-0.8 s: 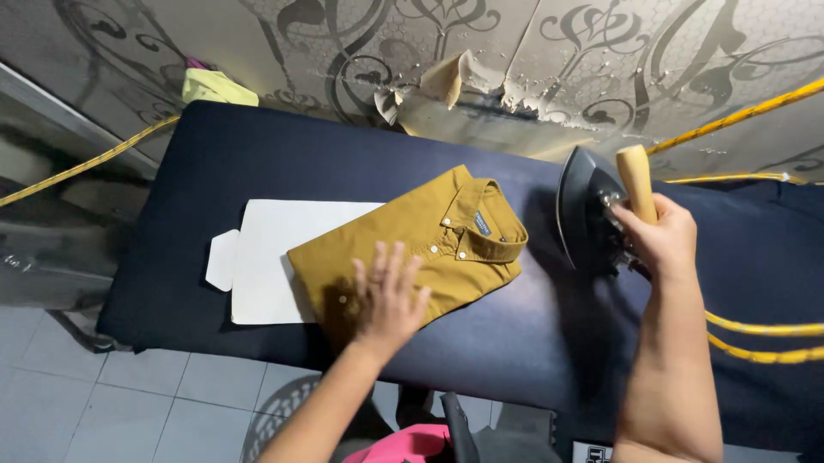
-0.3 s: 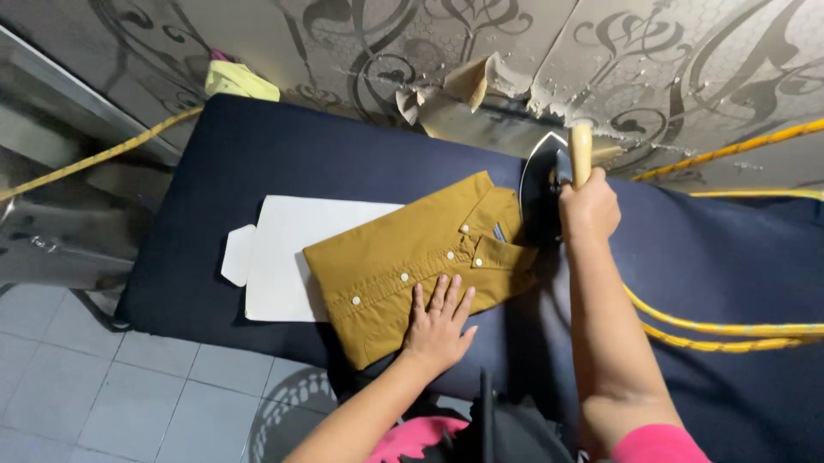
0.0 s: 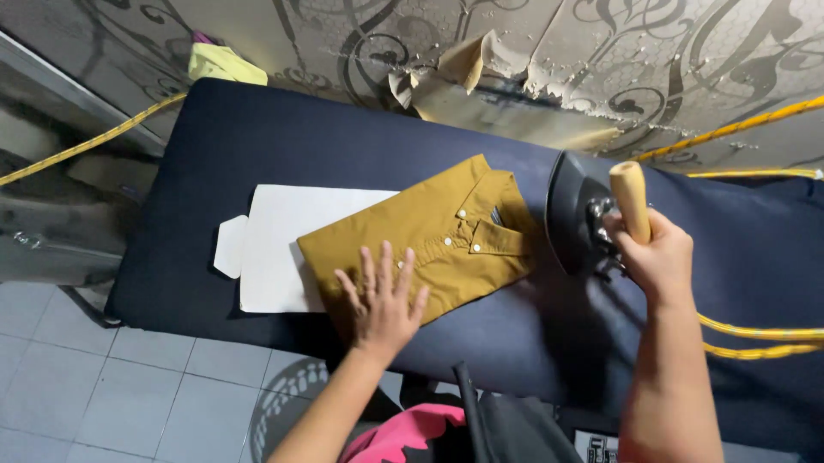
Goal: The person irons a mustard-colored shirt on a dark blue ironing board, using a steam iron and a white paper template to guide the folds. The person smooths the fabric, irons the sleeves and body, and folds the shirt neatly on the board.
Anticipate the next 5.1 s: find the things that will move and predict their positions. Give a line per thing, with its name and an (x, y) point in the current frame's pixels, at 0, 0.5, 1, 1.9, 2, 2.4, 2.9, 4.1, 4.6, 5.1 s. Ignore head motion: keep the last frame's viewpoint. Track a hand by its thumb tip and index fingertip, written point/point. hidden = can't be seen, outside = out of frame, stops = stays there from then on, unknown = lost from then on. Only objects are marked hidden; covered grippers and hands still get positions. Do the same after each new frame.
steam iron with wooden handle: (587, 216) (558, 313) (532, 309) (586, 291) (565, 300) (546, 297) (581, 295) (620, 296) (614, 282) (395, 153)
folded mustard shirt: (417, 250) (417, 250) (417, 250) (417, 250) (417, 250) (417, 250) (417, 250) (420, 255) (387, 247) (379, 243)
left hand: (428, 290)/(415, 252) (405, 281)/(381, 244) (406, 279)/(383, 241) (404, 279)/(380, 240) (404, 279)/(380, 240) (400, 277)/(377, 238) (399, 275)/(376, 236) (348, 281)/(306, 264) (296, 243)/(285, 238) (283, 233)/(263, 224)
right hand: (611, 229)/(622, 226) (574, 313)/(588, 317) (561, 325)/(568, 315) (605, 309)/(616, 298) (586, 315)/(604, 309) (566, 303)/(573, 291) (603, 304)/(614, 293) (623, 296)/(653, 295) (631, 273)/(645, 270) (415, 154)/(419, 128)

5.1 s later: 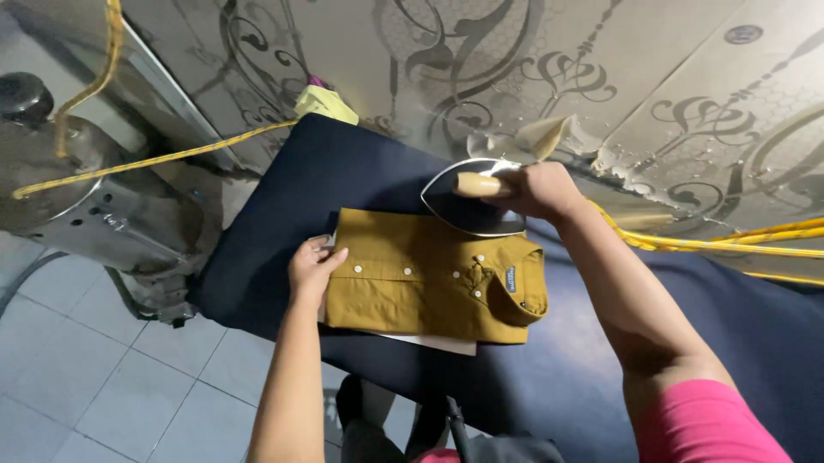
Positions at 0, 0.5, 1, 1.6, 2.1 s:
steam iron with wooden handle: (476, 197) (513, 208) (553, 301) (594, 307) (613, 313)
left hand: (351, 249)/(332, 238) (344, 247)/(327, 237) (344, 247)/(329, 236) (348, 244)/(330, 235) (362, 254)/(350, 228)
right hand: (496, 201)/(501, 180) (524, 198)/(539, 188) (576, 292)/(594, 289) (594, 309)/(633, 288) (521, 349)/(543, 342)

